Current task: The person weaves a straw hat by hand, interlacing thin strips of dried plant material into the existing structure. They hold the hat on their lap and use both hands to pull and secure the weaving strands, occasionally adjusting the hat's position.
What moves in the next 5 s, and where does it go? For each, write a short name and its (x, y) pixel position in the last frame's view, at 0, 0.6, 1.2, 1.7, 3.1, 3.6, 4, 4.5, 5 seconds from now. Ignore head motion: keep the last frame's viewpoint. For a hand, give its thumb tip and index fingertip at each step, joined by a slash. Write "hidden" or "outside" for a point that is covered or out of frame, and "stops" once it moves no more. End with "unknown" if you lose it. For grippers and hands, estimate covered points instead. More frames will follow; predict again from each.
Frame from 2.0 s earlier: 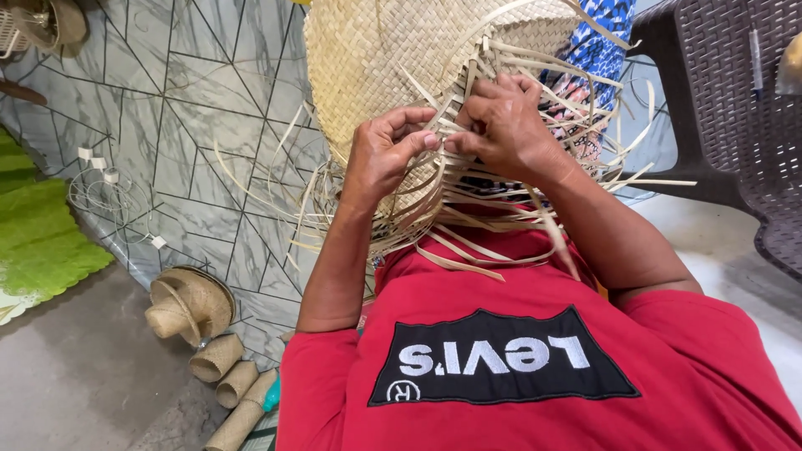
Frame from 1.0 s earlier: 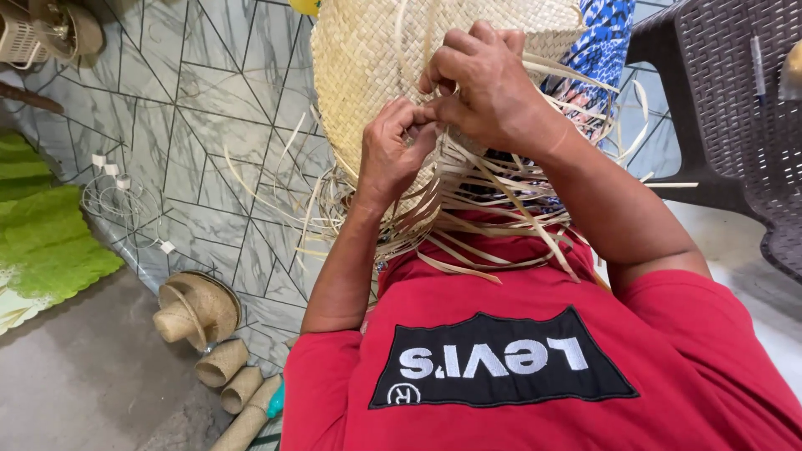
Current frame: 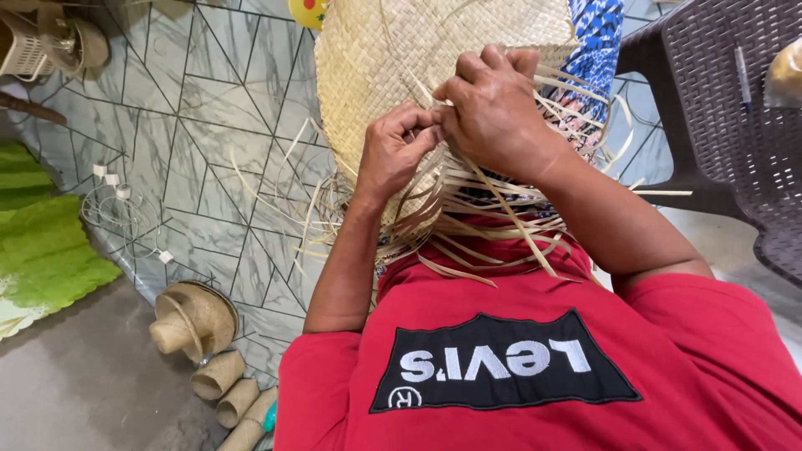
left hand: (441, 129)/(445, 125) (432, 121)/(436, 121) (434, 123)/(429, 127) (444, 123)/(447, 127) (453, 120)/(455, 121) (466, 105)/(467, 110) (466, 107)/(464, 115) (455, 112)/(454, 118) (457, 101)/(451, 113)
right hand: (437, 103)/(440, 95) (449, 148)/(449, 146) (448, 164)/(449, 161) (470, 122)/(483, 128) (463, 136)/(473, 139) (492, 109)/(488, 107) (489, 127)/(508, 119) (522, 132)/(521, 123) unknown

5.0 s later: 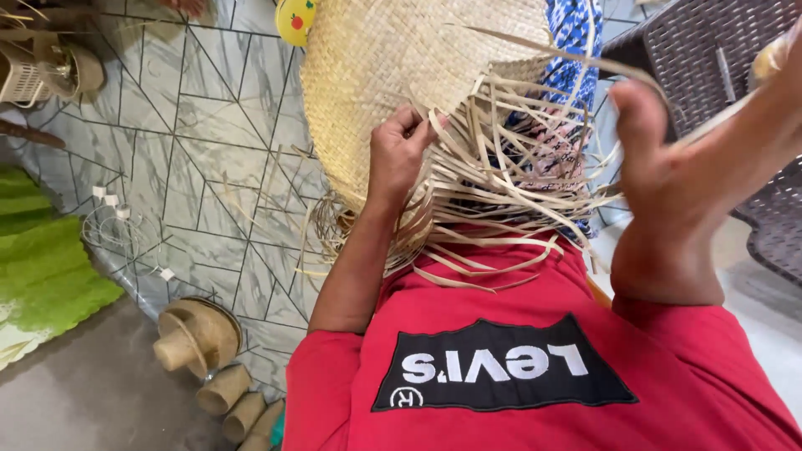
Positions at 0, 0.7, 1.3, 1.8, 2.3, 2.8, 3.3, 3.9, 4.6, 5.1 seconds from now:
partly woven straw hat: (420, 100) (421, 102) (426, 115) (476, 103) (464, 118) (449, 110) (442, 93) (441, 108) stops
left hand: (444, 119)/(438, 130) (433, 115)/(444, 114) (327, 29)/(328, 23) (453, 240)/(405, 178) (402, 217)/(397, 192) (376, 194)/(364, 163) (461, 145)/(461, 125) (405, 159)/(402, 147) (442, 158)/(428, 146) (443, 150)/(443, 151)

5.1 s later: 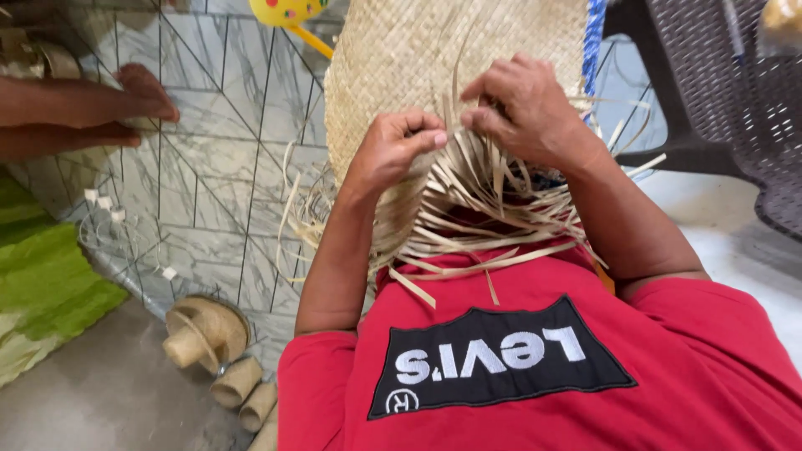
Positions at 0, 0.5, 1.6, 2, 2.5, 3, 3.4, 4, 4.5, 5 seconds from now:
left hand: (446, 137)/(446, 138) (436, 140)/(431, 145) (434, 137)/(426, 148) (427, 134)/(418, 144) (440, 128)/(433, 136) (432, 128)/(427, 137) (437, 127)/(429, 134) (441, 130)/(437, 137) (430, 120)/(435, 123) (441, 120)/(437, 126)
right hand: (463, 116)/(468, 99) (462, 137)/(471, 128) (446, 149)/(478, 120) (458, 130)/(452, 109) (467, 113)/(468, 114) (442, 111)/(444, 100) (437, 98)/(449, 103) (433, 103)/(444, 98) (442, 139)/(442, 146) (455, 136)/(462, 134)

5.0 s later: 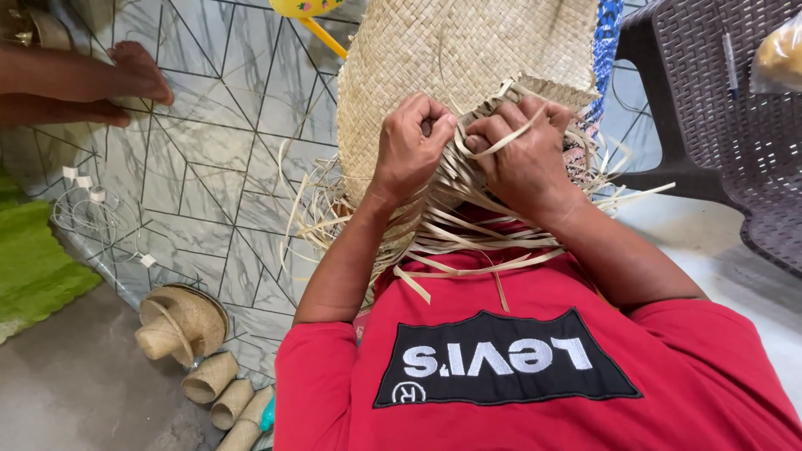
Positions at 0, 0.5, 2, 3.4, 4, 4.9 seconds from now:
left hand: (452, 120)/(447, 125) (450, 120)/(446, 127) (466, 116)/(449, 132) (477, 118)/(474, 119) (469, 126)/(463, 131) (466, 106)/(462, 109)
right hand: (467, 136)/(474, 134) (464, 151)/(484, 153) (439, 93)/(471, 82) (496, 135)/(507, 136) (505, 20)/(495, 29) (512, 131)/(512, 132)

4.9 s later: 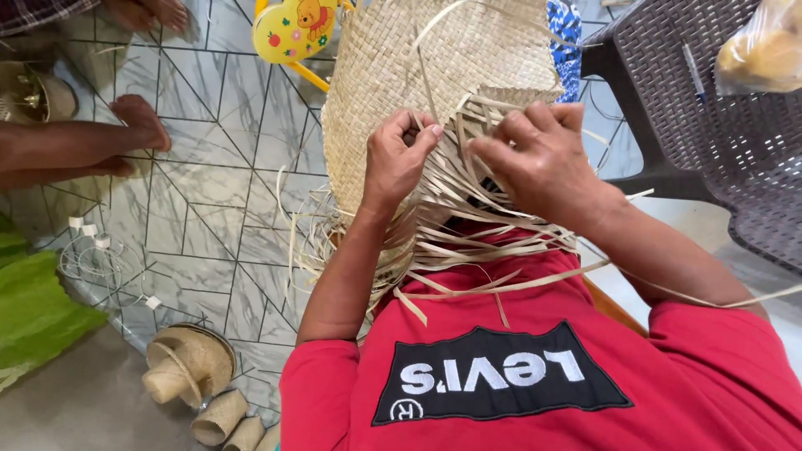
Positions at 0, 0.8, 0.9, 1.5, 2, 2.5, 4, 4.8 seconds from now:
partly woven straw hat: (436, 110) (433, 116) (434, 116) (434, 117) (437, 116) (443, 116) (454, 116) (456, 117)
left hand: (437, 128)/(434, 131) (447, 132)/(443, 140) (449, 132)/(445, 139) (449, 132)/(445, 141) (455, 129)/(448, 134) (470, 179)/(464, 181) (449, 143)/(445, 158) (353, 231)/(332, 253)
right hand: (478, 147)/(478, 147) (470, 130)/(482, 137) (465, 133)/(484, 140) (493, 127)/(490, 136) (455, 192)/(455, 164) (483, 135)/(482, 129) (469, 135)/(456, 94) (469, 127)/(473, 121)

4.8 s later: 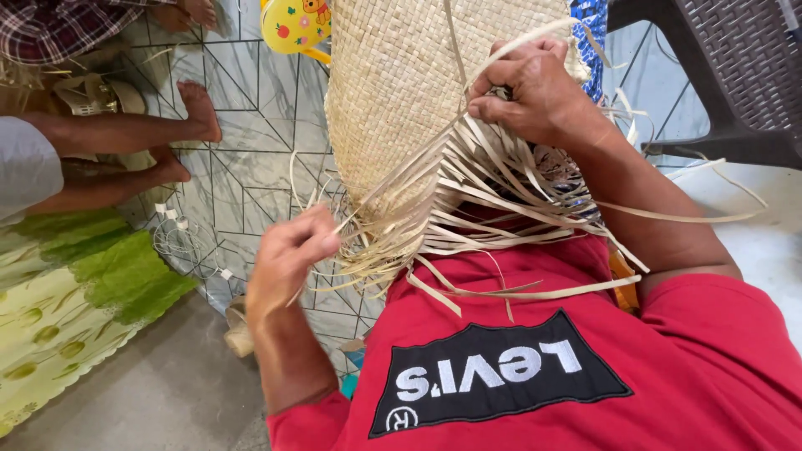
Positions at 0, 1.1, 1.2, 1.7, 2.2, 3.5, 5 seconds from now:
partly woven straw hat: (445, 105) (438, 102) (436, 101) (432, 105) (422, 109) (430, 104) (430, 104)
left hand: (339, 233)/(322, 254) (441, 147)/(438, 134) (438, 142)/(437, 132) (428, 131)/(432, 133) (421, 129)/(423, 137) (443, 130)/(439, 132) (437, 110)/(434, 120)
right hand: (468, 111)/(474, 102) (451, 119)/(463, 118) (452, 117)/(464, 116) (435, 107)/(439, 96) (411, 142)/(423, 144) (456, 98)/(473, 111) (441, 146)/(446, 153)

